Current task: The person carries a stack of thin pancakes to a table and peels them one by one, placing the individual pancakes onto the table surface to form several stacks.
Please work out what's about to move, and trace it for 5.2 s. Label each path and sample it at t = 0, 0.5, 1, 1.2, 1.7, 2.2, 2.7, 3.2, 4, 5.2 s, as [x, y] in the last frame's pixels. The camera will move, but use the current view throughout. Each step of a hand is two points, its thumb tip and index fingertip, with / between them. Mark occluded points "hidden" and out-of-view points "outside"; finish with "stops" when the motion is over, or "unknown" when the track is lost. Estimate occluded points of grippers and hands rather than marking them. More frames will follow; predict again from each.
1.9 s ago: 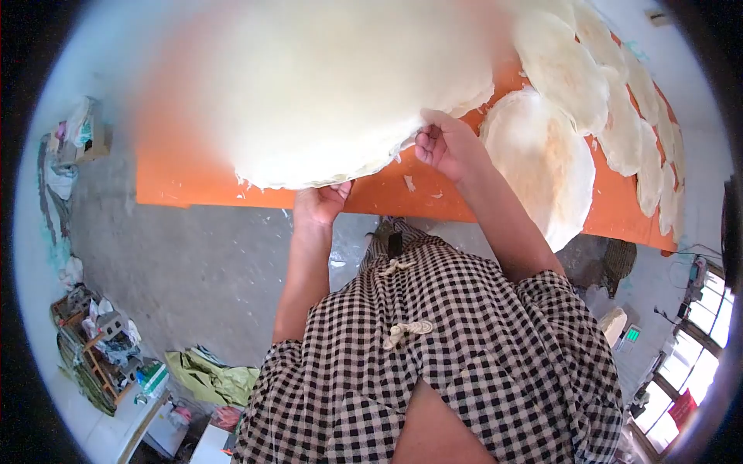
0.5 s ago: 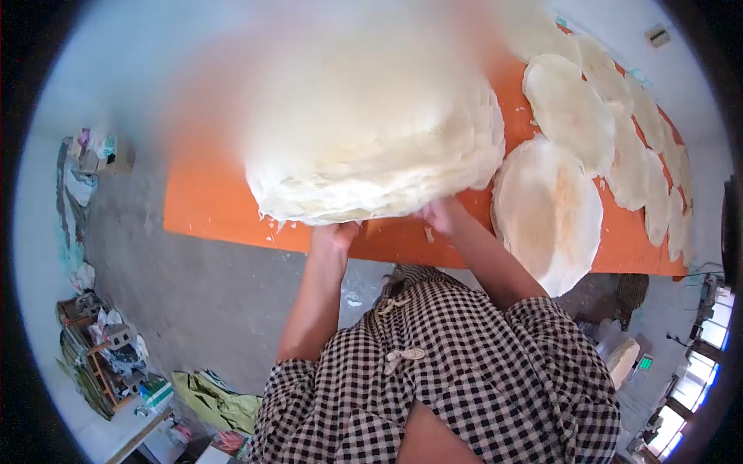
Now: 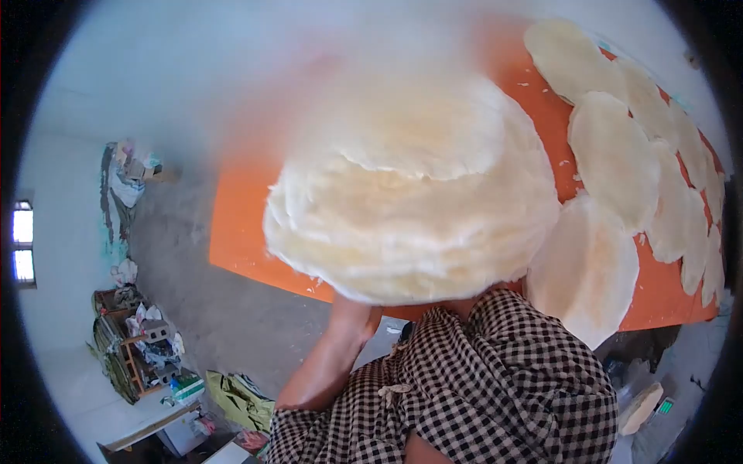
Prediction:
large stack of thin pancakes: [409, 186] [452, 174] [346, 182] [349, 197] [345, 202] [328, 209] stops
small pancake stack with browned center: [584, 269] [584, 269] [584, 269] [584, 269] [584, 269] [589, 296] [606, 305] [474, 270] [443, 263] [473, 262]
left hand: [377, 267]/[380, 256] [441, 186]/[411, 143] [266, 202]/[290, 177] [294, 241]/[314, 229] [318, 281]/[342, 270] [445, 296]/[461, 304] [559, 288]/[555, 285] [425, 261]/[432, 253] [422, 265]/[424, 253] [422, 265]/[428, 258]
right hand: [396, 213]/[389, 211] [422, 216]/[416, 210] [297, 169]/[301, 141] [332, 210]/[334, 180] [337, 216]/[338, 189] [594, 311]/[617, 313] [598, 332]/[595, 324] [505, 298]/[505, 293] [425, 278]/[430, 266] [608, 222]/[603, 210]

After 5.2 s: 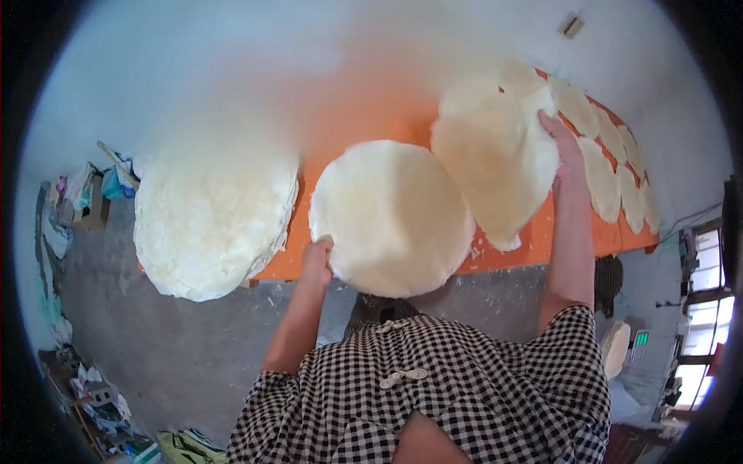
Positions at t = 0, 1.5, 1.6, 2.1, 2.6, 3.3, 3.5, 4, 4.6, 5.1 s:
small pancake stack with browned center: [391, 218] [389, 231] [391, 234] [397, 230] [386, 224] [391, 225] [392, 233] [424, 210] [438, 201] [435, 201]
thin batch of pale pancakes: [493, 157] [462, 107] stops
thin batch of pale pancakes: hidden hidden hidden hidden [508, 183] [384, 72] [331, 119] stops
left hand: [330, 245]/[334, 238] [342, 239]/[339, 223] [341, 241]/[340, 225] [341, 243]/[339, 226] [327, 247]/[328, 243] [326, 247]/[328, 242] [332, 251]/[339, 246] [353, 250]/[383, 247] [337, 300]/[352, 303] [335, 318]/[343, 322]
right hand: [536, 109]/[525, 107] [344, 252]/[345, 235] [347, 252]/[347, 237] [349, 241]/[353, 234] [581, 133]/[568, 126] [464, 93]/[463, 90] [430, 210]/[432, 192] [428, 242]/[426, 224] [483, 228]/[481, 223] [485, 240]/[483, 233]

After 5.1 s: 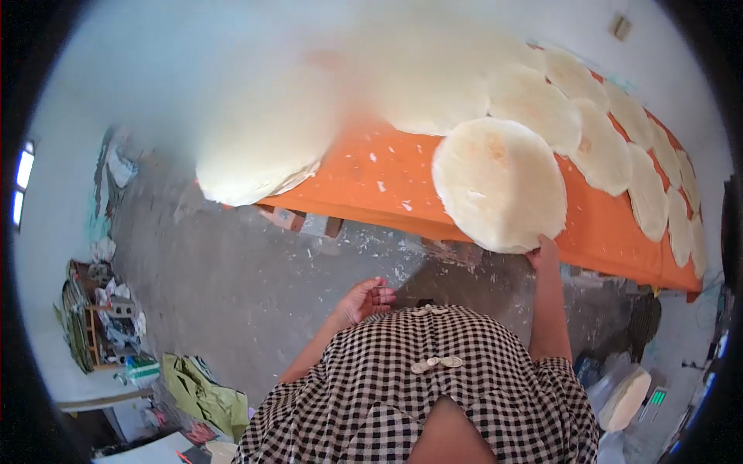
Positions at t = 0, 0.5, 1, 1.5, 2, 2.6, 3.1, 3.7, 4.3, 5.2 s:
small pancake stack with browned center: [499, 184] [534, 181] stops
small stack of white pancakes: hidden hidden hidden hidden hidden [274, 98] [269, 82] [303, 86] [307, 84] [274, 94]
left hand: [378, 278]/[385, 284] [325, 288]/[332, 291] [232, 212]/[247, 211] [211, 170]/[223, 170] [220, 158]/[225, 159] [251, 131]/[248, 135] [235, 145]/[238, 147] [271, 126]/[280, 127] [272, 116]/[281, 123] [247, 142]/[249, 142]
right hand: [538, 235]/[537, 228] [494, 210]/[500, 200] [348, 158]/[352, 142] [307, 151]/[313, 124] [281, 152]/[287, 127] [278, 169]/[278, 139] [302, 81]/[307, 85] [326, 132]/[320, 118] [314, 122]/[317, 116] [277, 135]/[274, 128]

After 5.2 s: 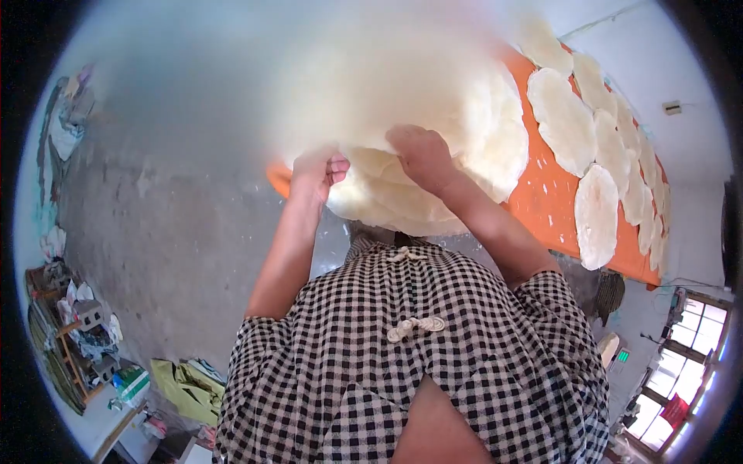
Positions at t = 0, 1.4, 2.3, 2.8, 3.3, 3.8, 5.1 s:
small stack of white pancakes: [389, 87] [373, 78] [388, 98] [391, 104] [419, 115] [418, 110] [437, 125]
left hand: [331, 147]/[334, 147] [338, 135]/[336, 138] [353, 131]/[351, 117] [345, 139]/[348, 131] [333, 139]/[355, 135] [339, 134]/[365, 139] [357, 162]/[362, 163]
right hand: [401, 153]/[395, 140] [475, 49]/[466, 42] [387, 123]/[386, 119] [403, 90]/[401, 89] [426, 170]/[417, 148] [418, 183]/[423, 161] [414, 196]/[415, 173]

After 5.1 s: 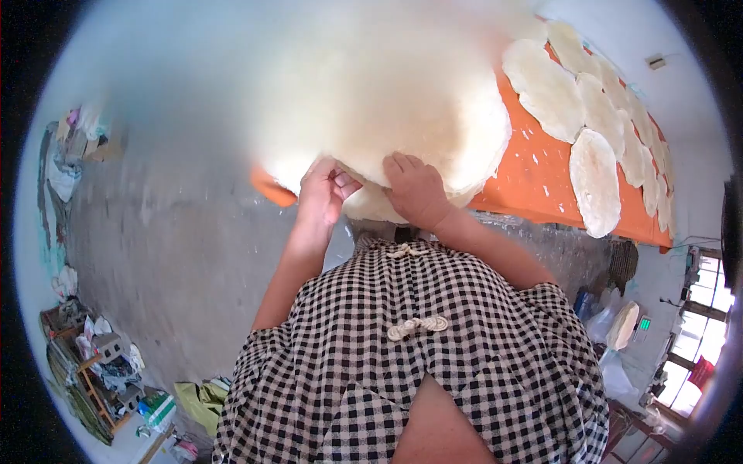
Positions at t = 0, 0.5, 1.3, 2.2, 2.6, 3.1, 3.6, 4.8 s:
small stack of white pancakes: [406, 110] [433, 30] [350, 88] [372, 32] [363, 53] [357, 57] [352, 63] [359, 98]
left hand: [334, 159]/[339, 160] [323, 156]/[333, 157] [292, 152]/[292, 153] [321, 135]/[331, 131] [322, 102]/[328, 102] [308, 106]/[309, 111] [294, 98]/[298, 101] [330, 155]/[325, 157]
right hand: [395, 184]/[392, 162] [485, 21]/[484, 16] [347, 148]/[346, 144] [409, 4]/[405, 3] [399, 96]/[396, 97] [390, 96]/[383, 95] [374, 129]/[375, 105] [426, 39]/[421, 30]

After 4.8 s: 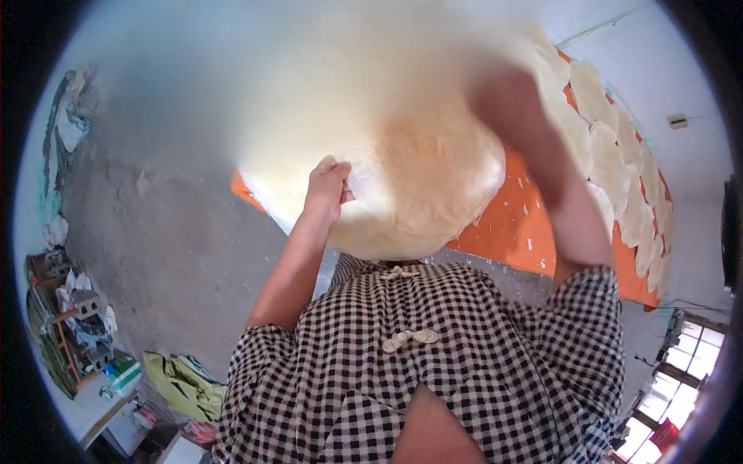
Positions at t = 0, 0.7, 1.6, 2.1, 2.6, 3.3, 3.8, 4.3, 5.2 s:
small pancake stack with browned center: [602, 211] [602, 211] [602, 211] [602, 211] [602, 211] [602, 211] [638, 256] [664, 248] [499, 13]
thin batch of pale pancakes: hidden hidden [568, 142] [549, 139] [569, 115] [566, 120] [529, 86] stops
small stack of white pancakes: [389, 116] [431, 144] [425, 149] [394, 152] [402, 148] [391, 153] [389, 154] [384, 147] [379, 142]
left hand: [351, 165]/[346, 166] [350, 142]/[365, 146] [359, 155]/[366, 153] [323, 163]/[328, 162] [334, 157]/[339, 157] [329, 160]/[335, 160] [327, 163]/[339, 164] [314, 159]/[325, 159] [298, 158]/[300, 158]
right hand: [470, 80]/[466, 70] [427, 223]/[427, 204] [506, 199]/[504, 197] [553, 185]/[545, 188] [601, 129]/[598, 129] [582, 174]/[587, 173] [544, 265]/[558, 251] [571, 243]/[571, 241] outside

